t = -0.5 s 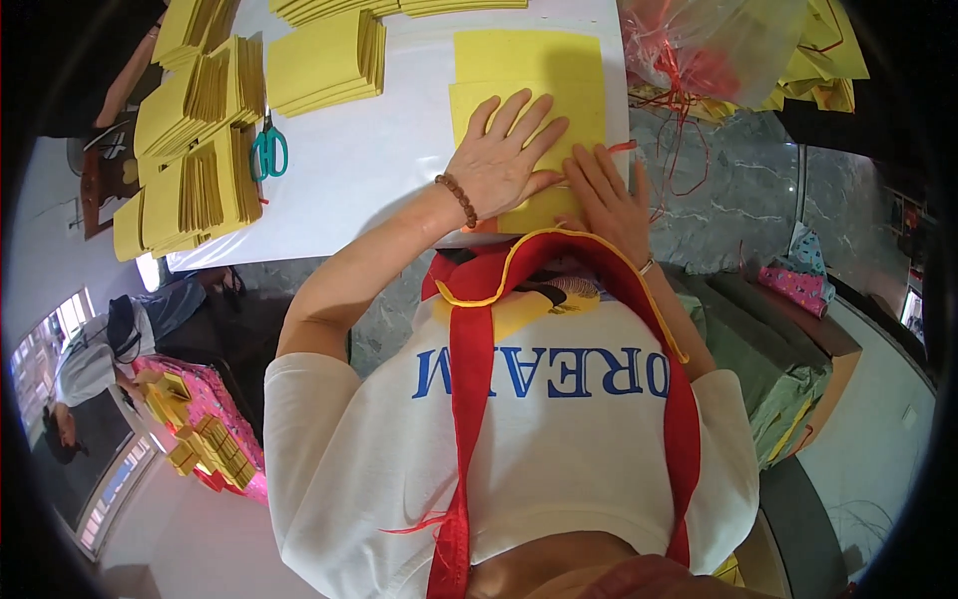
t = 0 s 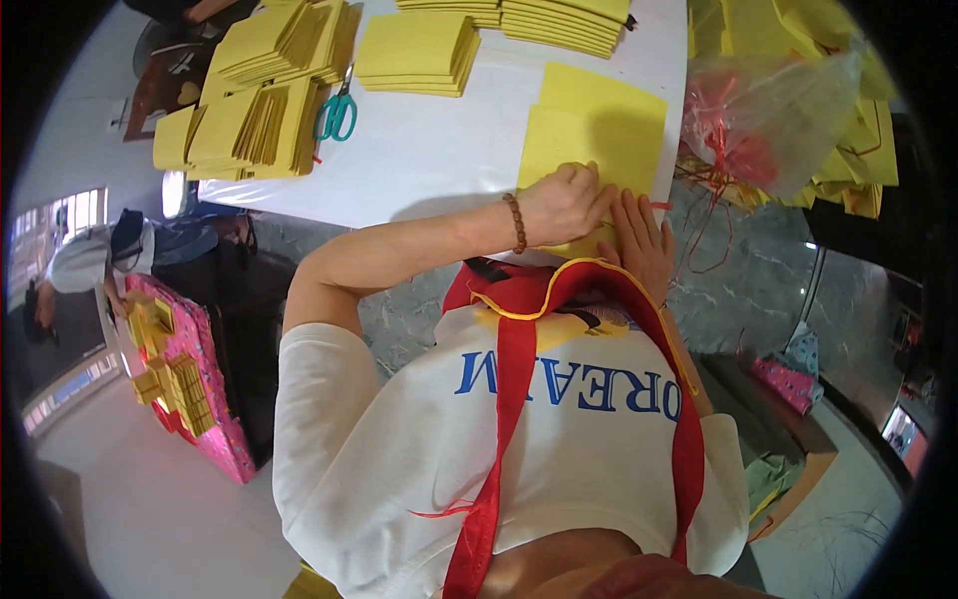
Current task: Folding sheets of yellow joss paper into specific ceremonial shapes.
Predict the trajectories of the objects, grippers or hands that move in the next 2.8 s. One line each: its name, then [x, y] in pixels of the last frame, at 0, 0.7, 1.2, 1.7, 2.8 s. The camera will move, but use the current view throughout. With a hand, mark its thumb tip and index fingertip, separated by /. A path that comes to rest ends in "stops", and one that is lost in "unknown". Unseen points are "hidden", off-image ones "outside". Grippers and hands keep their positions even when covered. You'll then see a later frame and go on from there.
folded yellow joss paper: [584, 177] [518, 63] [424, 42] [428, 48] [423, 56]
yellow joss sheet with silver foil: hidden [590, 170] [622, 168] [592, 165] [591, 174]
left hand: [590, 219]/[611, 184] [465, 84]/[495, 51] [404, 60]/[427, 37] [417, 87]/[435, 45] [555, 238]/[577, 215]
right hand: [602, 243]/[618, 202] [662, 220]/[662, 174] [632, 218]/[633, 194] [604, 226]/[636, 186] [643, 200]/[631, 185]

